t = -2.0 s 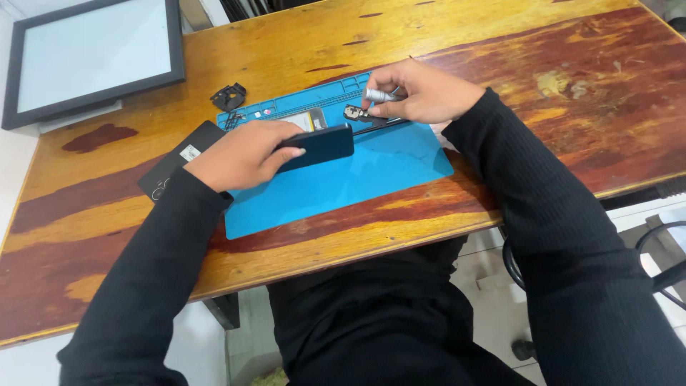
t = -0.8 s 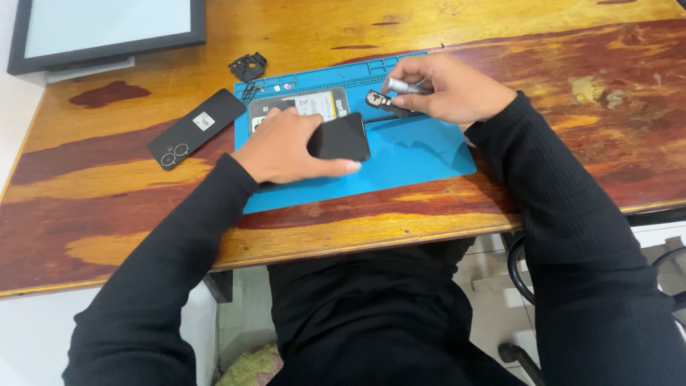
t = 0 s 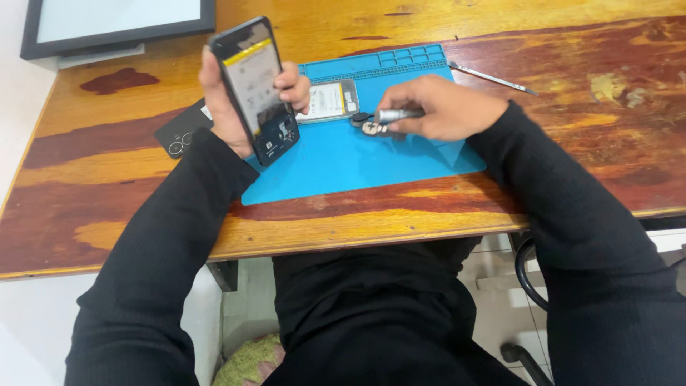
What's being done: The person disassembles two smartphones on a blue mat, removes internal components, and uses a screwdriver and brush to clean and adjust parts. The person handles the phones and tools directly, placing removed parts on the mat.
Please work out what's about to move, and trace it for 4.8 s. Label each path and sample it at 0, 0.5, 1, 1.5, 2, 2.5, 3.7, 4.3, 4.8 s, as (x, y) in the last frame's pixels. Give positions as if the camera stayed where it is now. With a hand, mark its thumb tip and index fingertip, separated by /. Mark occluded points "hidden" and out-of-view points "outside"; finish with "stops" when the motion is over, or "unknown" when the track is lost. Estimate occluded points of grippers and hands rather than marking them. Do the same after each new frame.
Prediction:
black smartphone with exposed battery: (255, 92) (179, 62) (160, 57) (166, 63) (170, 63) (184, 70) (243, 93) (262, 103) (271, 105)
silver precision screwdriver: (397, 115) (370, 139) (320, 120) (315, 172) (286, 164) (331, 151) (437, 121) (439, 126) (439, 103)
small black speaker module: (381, 129) (347, 147) (279, 127) (277, 176) (246, 164) (269, 161) (403, 128) stops
left hand: (192, 58)/(268, 93) (79, 27)/(189, 73) (53, 26)/(174, 63) (52, 32)/(177, 71) (59, 27)/(182, 72) (85, 42)/(193, 75) (166, 35)/(250, 97) (193, 42)/(268, 111) (217, 46)/(305, 92)
right hand: (392, 130)/(378, 120) (373, 161)/(359, 135) (309, 135)/(310, 119) (312, 182)/(308, 174) (283, 169)/(269, 156) (318, 161)/(300, 147) (431, 136)/(425, 123) (429, 140)/(423, 126) (422, 116)/(429, 110)

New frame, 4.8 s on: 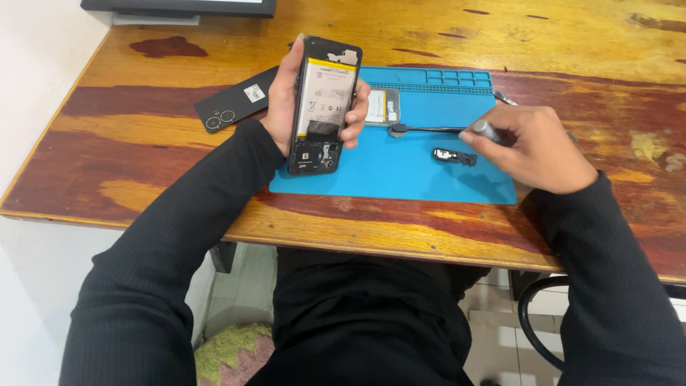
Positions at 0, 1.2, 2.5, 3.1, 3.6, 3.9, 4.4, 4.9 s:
black smartphone with exposed battery: (325, 105) (343, 147) (336, 150) (340, 156) (344, 161) (345, 161) (340, 162) (345, 164)
silver precision screwdriver: (488, 131) (401, 135) (433, 126) (418, 125) (416, 127) (418, 126) (445, 101) (406, 144)
left hand: (287, 41)/(359, 99) (357, 122)/(386, 143) (359, 119)/(382, 148) (369, 128)/(371, 162) (371, 155)/(372, 161) (367, 157)/(371, 157) (369, 168)/(382, 120) (369, 178)/(375, 118)
right hand: (468, 141)/(476, 137) (402, 143)/(397, 124) (431, 145)/(435, 138) (412, 127)/(414, 123) (405, 143)/(423, 116) (409, 142)/(425, 113) (447, 110)/(454, 98) (420, 157)/(397, 143)

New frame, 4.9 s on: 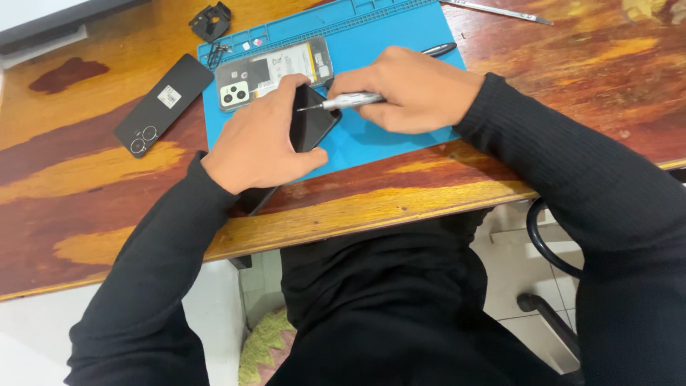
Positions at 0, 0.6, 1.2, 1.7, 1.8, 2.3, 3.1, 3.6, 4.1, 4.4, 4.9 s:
black smartphone with exposed battery: (287, 148) (232, 107) (224, 100) (229, 101) (230, 101) (233, 96) stops
silver precision screwdriver: (345, 102) (349, 93) (328, 124) (332, 82) (331, 85) (329, 93) (314, 178) (310, 180) (310, 141) (310, 144) (310, 148)
left hand: (319, 154)/(303, 81) (198, 104)/(251, 21) (189, 96)/(240, 15) (194, 96)/(249, 12) (194, 97)/(251, 12) (223, 99)/(260, 16) (225, 100)/(269, 43) (224, 93)/(270, 55) (223, 86)/(265, 64) (228, 88)/(268, 62) (230, 77)/(265, 65)
right hand: (367, 112)/(335, 103) (344, 119)/(355, 94) (331, 137)/(334, 122) (332, 96)/(335, 74) (333, 100)/(336, 78) (331, 109)/(332, 84) (310, 202)/(271, 158) (304, 202)/(272, 154) (306, 152)/(308, 140) (304, 155)/(313, 144) (300, 161)/(322, 145)

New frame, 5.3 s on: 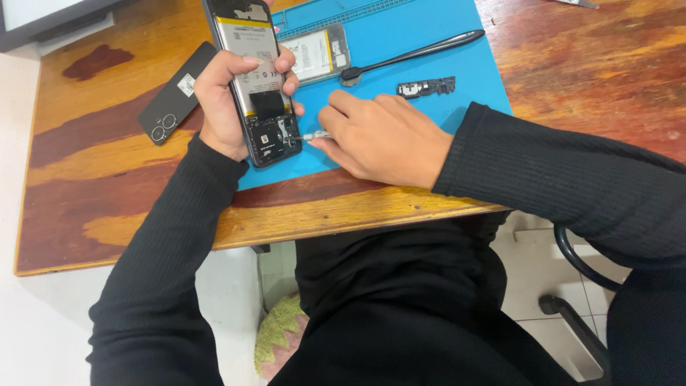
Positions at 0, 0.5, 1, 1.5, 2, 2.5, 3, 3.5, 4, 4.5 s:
black smartphone with exposed battery: (253, 79) (257, 79) (258, 79) (256, 80) (258, 81) (266, 80) stops
silver precision screwdriver: (322, 135) (321, 134) (327, 134) (328, 132) (335, 119) (334, 151) (328, 153) (319, 154) (320, 147) (295, 143)
left hand: (246, 58)/(281, 46) (249, 57)/(286, 47) (249, 54)/(285, 51) (249, 55)/(287, 50) (250, 57)/(272, 3) (262, 45)/(294, 67) (259, 41)/(293, 67) (265, 42)/(297, 69) (255, 38)/(290, 61) (255, 37)/(286, 59)
right hand: (317, 148)/(341, 131) (316, 142)/(337, 122) (327, 163)/(319, 110) (318, 145)/(330, 113) (342, 131)/(340, 110) (339, 157)/(302, 124) (339, 161)/(299, 139) (332, 157)/(296, 138) (332, 149)/(307, 131) (308, 152)/(301, 141)

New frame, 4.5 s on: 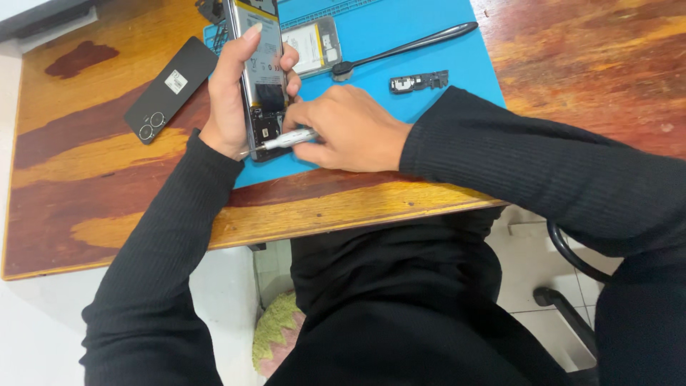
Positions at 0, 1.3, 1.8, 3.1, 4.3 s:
black smartphone with exposed battery: (258, 71) (245, 66) (251, 71) (268, 79) (283, 130)
silver precision screwdriver: (289, 138) (414, 51) (392, 60) (404, 52) outside
small black speaker module: (419, 83) (396, 91) (377, 91) (383, 88) outside
left hand: (247, 29)/(279, 53) (225, 21)/(269, 50) (230, 19)/(267, 45) (245, 29)/(290, 46) (308, 94)/(296, 53)
right hand: (303, 147)/(296, 136) (423, 97)/(419, 66) (392, 98)/(396, 79) (406, 91)/(404, 67) outside

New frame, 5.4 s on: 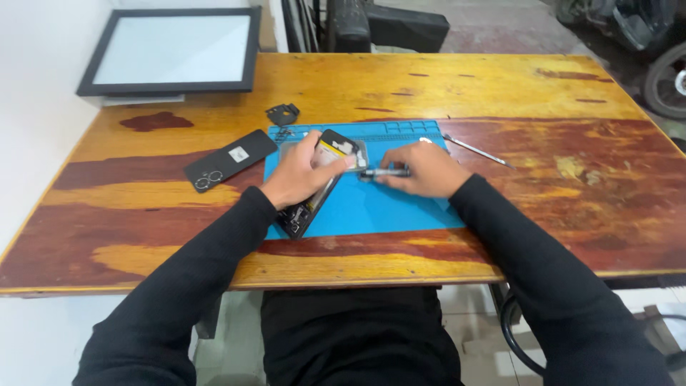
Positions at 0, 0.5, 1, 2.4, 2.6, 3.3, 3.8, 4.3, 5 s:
black smartphone with exposed battery: (316, 183) (295, 165) (317, 171) (310, 168) (301, 175) (311, 225) (333, 171) (301, 143) (302, 165)
silver precision screwdriver: (384, 173) (373, 181) (370, 185) (381, 185) stops
thin metal pry tool: (476, 150) (476, 150) (476, 150) (477, 147) (471, 147) (484, 142) (450, 119) (352, 171) (331, 180)
left hand: (353, 161)/(330, 153) (290, 105)/(315, 144) (319, 123)/(324, 142) (299, 127)/(317, 134) (295, 146)/(307, 145) (316, 223)/(306, 207) (332, 159)/(329, 178) (286, 120)/(310, 157) (276, 120)/(306, 157)
right hand: (382, 182)/(384, 172) (377, 192)/(381, 176) (354, 200)/(353, 183) (466, 140)/(464, 136) (463, 141)/(461, 137) (470, 139)/(472, 127) (442, 113)/(444, 110) (340, 168)/(333, 160) (316, 170)/(315, 169)

